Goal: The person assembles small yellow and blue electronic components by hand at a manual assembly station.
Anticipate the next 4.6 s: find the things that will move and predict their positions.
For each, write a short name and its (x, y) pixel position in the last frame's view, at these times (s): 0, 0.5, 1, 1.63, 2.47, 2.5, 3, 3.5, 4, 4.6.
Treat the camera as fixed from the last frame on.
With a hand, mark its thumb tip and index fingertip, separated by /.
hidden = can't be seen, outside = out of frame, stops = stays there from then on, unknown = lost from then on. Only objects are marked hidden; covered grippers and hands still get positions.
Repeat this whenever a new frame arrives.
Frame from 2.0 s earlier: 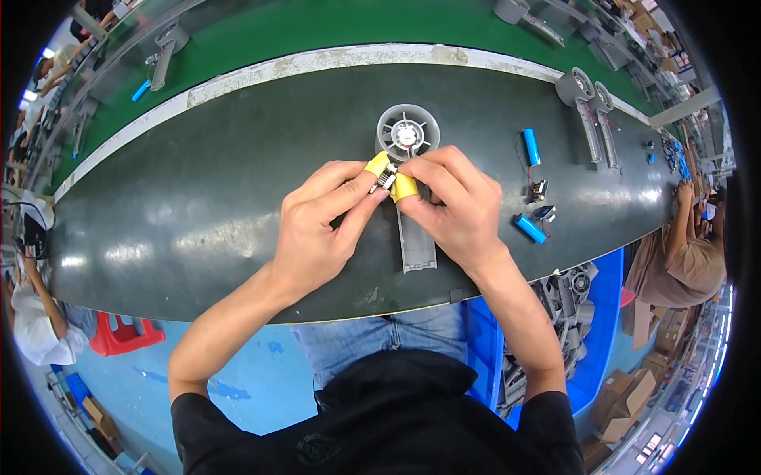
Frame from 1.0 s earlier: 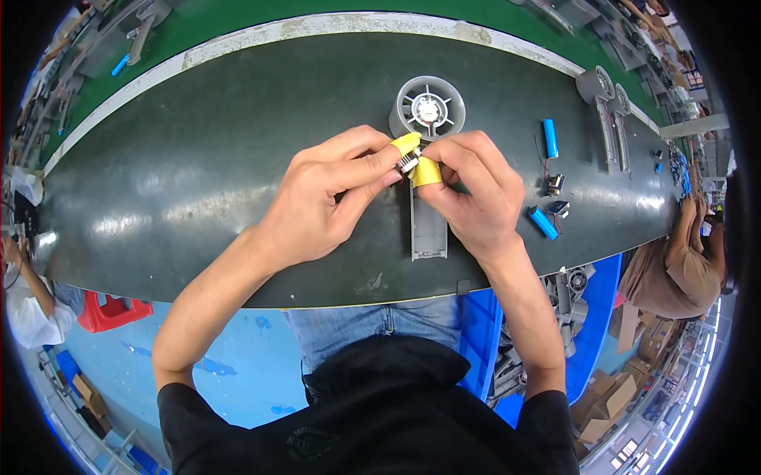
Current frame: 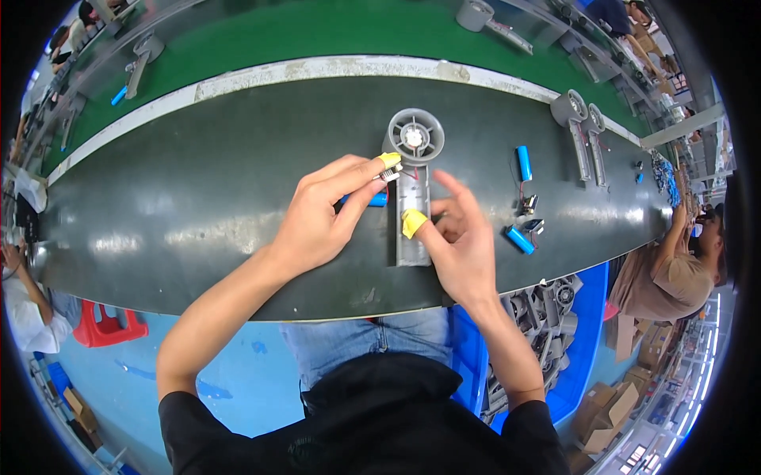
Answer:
gray fan housing: (414, 184) (346, 15) (294, 13) stops
gray fan housing: (490, 24) (490, 24) (475, 19) (429, 140) (415, 185) stops
blue battery wired to circuit board: (380, 186) (316, 8) (252, 36) stops
blue battery wired to circuit board: (524, 178) (524, 178) (524, 178) (539, 175) (462, 175) (458, 176) (392, 179) (366, 176) (387, 184) (391, 181)
left hand: (376, 182)/(386, 164) (309, 5)/(312, 3) (464, 5)/outside (417, 117)/(429, 37) (407, 215)/(417, 199) (410, 215)/(418, 201) (391, 193)/(389, 184) (376, 188)/(379, 162) (376, 195)/(384, 170) (376, 195)/(387, 171)
right hand: (421, 217)/(439, 171) (352, 25)/(359, 13) (544, 146)/(535, 135) (551, 208)/(552, 178) (469, 196)/(457, 173) (467, 195)/(454, 173) (423, 197)/(411, 174) (409, 191)/(404, 172) stops

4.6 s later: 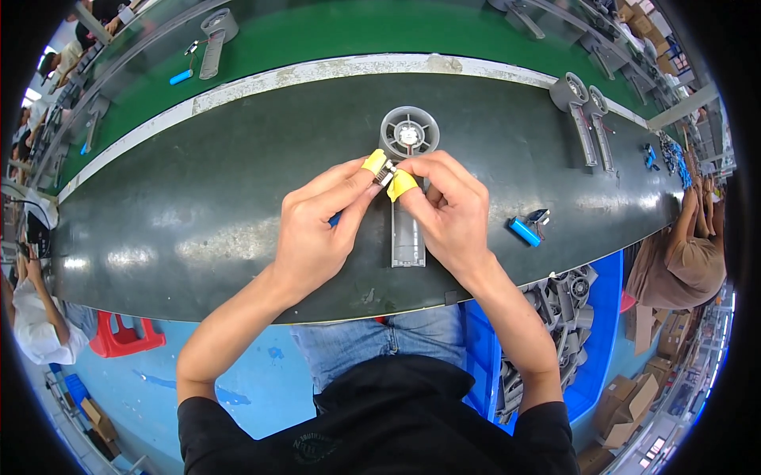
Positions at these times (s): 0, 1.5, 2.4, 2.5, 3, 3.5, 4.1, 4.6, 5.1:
gray fan housing: (408, 182) (400, 189) (323, 83) (299, 30) (262, 13) stops
gray fan housing: (518, 15) (518, 15) (518, 15) (518, 15) outside (393, 121) (418, 214) stops
blue battery wired to circuit board: (382, 177) (382, 185) (285, 69) (262, 20) (234, 25) stops
blue battery wired to circuit board: (528, 227) (528, 227) (528, 227) (528, 227) (528, 227) (528, 227) (531, 213) (487, 222) (436, 214)
left hand: (371, 193)/(379, 167) (375, 196)/(385, 178) (299, 69)/(309, 56) (280, 26)/(284, 18) (259, 20)/(256, 16) (401, 84)/(356, 32) (408, 133)/(408, 124) (457, 231)/(486, 186) (388, 223)/(403, 209)
right hand: (406, 186)/(403, 168) (406, 189)/(408, 173) (361, 111)/(372, 71) (336, 56)/(346, 30) (471, 3)/(491, 2) (444, 147)/(425, 143) (549, 217)/(544, 200) (513, 207)/(505, 181) (455, 233)/(447, 211)

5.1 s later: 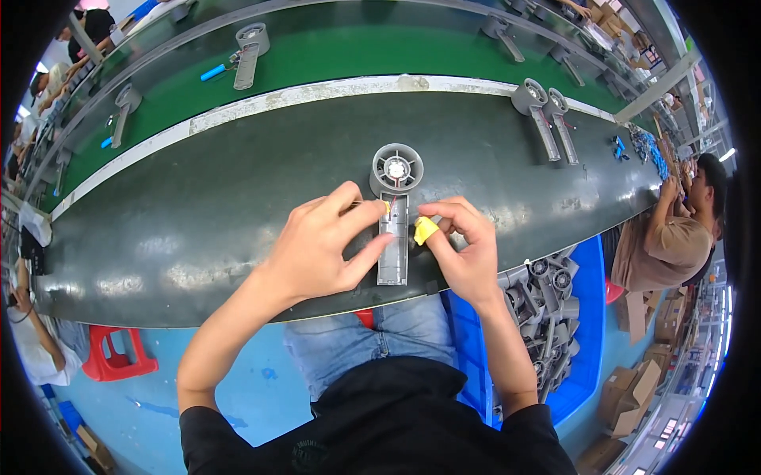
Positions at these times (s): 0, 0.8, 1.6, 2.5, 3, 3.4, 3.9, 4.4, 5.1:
gray fan housing: (394, 211) (394, 211) (394, 211) (389, 201) (383, 202) (385, 206) (363, 110) (107, 117) (107, 117)
gray fan housing: (502, 38) (502, 38) (502, 38) (502, 38) (502, 38) (502, 38) (502, 38) (502, 38) (444, 16)
blue battery wired to circuit board: (409, 205) (363, 203) (377, 200) (380, 209) (379, 214) (374, 212) (330, 123) (318, 19) (97, 130)
left hand: (369, 223)/(381, 209) (360, 209)/(361, 182) (368, 219)/(370, 203) (370, 225)/(376, 205) (364, 223)/(373, 204) (363, 221)/(375, 203) (333, 104)/(344, 106) (301, 39)/(297, 37) (404, 16)/outside
right hand: (430, 230)/(420, 211) (395, 212)/(394, 193) (395, 215)/(397, 197) (393, 217)/(402, 202) (395, 216)/(399, 203) (393, 216)/(396, 204) (377, 136)/(390, 104) (375, 45)/(379, 33) (615, 153)/(634, 159)

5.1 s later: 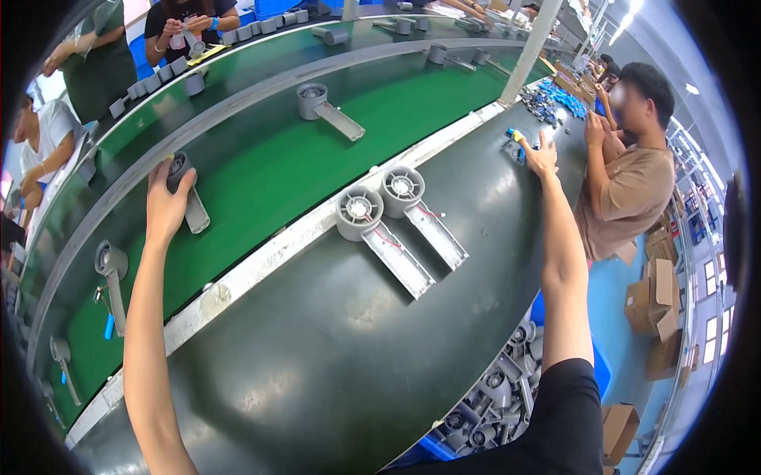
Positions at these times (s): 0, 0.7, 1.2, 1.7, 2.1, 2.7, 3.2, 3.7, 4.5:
gray fan housing: (188, 194) (202, 388) (244, 437) (240, 456) stops
blue battery wired to circuit board: (517, 139) (440, 320) (373, 346) (356, 417) outside (201, 460) (225, 443) (224, 438) (231, 439)
blue battery wired to circuit board: hidden (423, 328) (322, 401) stops
blue battery wired to circuit board: hidden (437, 387) (330, 445) stops
left hand: (191, 169)/(167, 155) (190, 367)/(151, 325) (234, 427)/(192, 401) (215, 452)/(200, 440) outside (212, 469)/(208, 457) (230, 447)/(227, 439) (228, 457)/(211, 436) (233, 462)/(211, 439)
right hand: (516, 137)/(540, 127) (441, 339)/(441, 309) (411, 346)/(402, 316) (391, 410)/(385, 417) outside (280, 444)/(264, 434) (253, 441)/(238, 436) stops

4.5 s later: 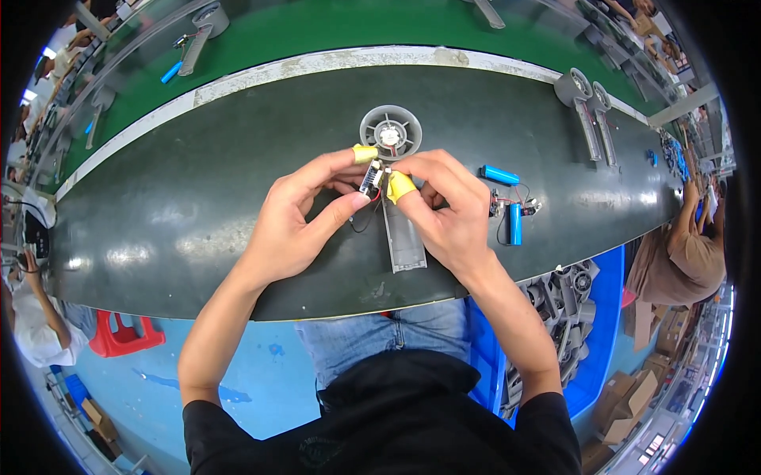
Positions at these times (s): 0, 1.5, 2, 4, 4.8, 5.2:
gray fan housing: (398, 185) (398, 185) (393, 196) (310, 15) (250, 19) (250, 19)
gray fan housing: (486, 11) (486, 11) (486, 11) (486, 11) outside (413, 158)
blue battery wired to circuit board: (371, 179) (382, 187) (378, 193) (280, 6) (225, 40) (225, 40)
left hand: (362, 201)/(368, 153) (359, 204)/(373, 184) (353, 207)/(376, 186) (269, 2)/outside outside (402, 130)/(380, 69)
right hand: (401, 187)/(398, 170) (402, 189)/(402, 174) (401, 194)/(400, 182) (309, 24)/(319, 9) (544, 187)/(529, 170) (538, 218)/(539, 199)

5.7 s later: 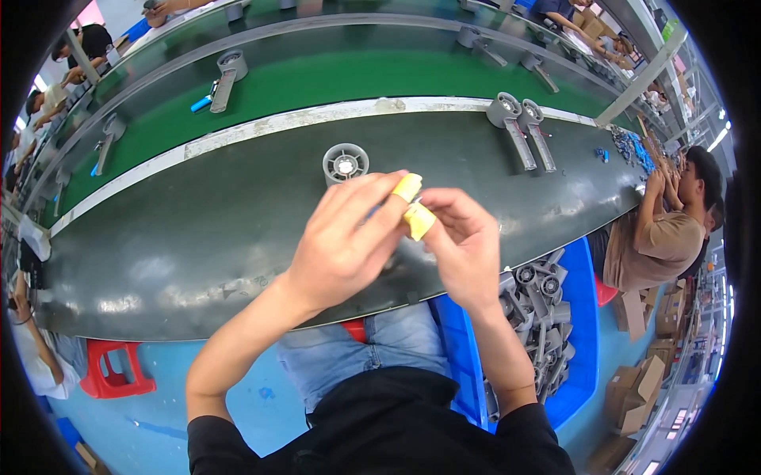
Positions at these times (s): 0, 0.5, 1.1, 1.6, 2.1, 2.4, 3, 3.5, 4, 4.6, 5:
gray fan housing: (350, 184) (350, 184) (350, 184) (350, 184) (350, 184) (350, 184) (350, 184) (350, 184) (349, 214) stops
blue battery wired to circuit board: (411, 203) (353, 210) (309, 216) (325, 220) (345, 215) (350, 214) (344, 216) stops
left hand: (394, 227)/(408, 191) (352, 220)/(352, 208) (321, 194)/(325, 189) (324, 213)/(323, 196) (344, 218)/(347, 202) (344, 222)/(350, 202) (341, 223)/(344, 210) (340, 224)/(344, 211) (341, 224)/(349, 212) stops
right hand: (421, 214)/(411, 199) (399, 219)/(386, 204) (341, 205)/(342, 193) (347, 209)/(351, 193) (370, 214)/(364, 204) (370, 215)/(361, 207) (367, 218)/(367, 205) stops

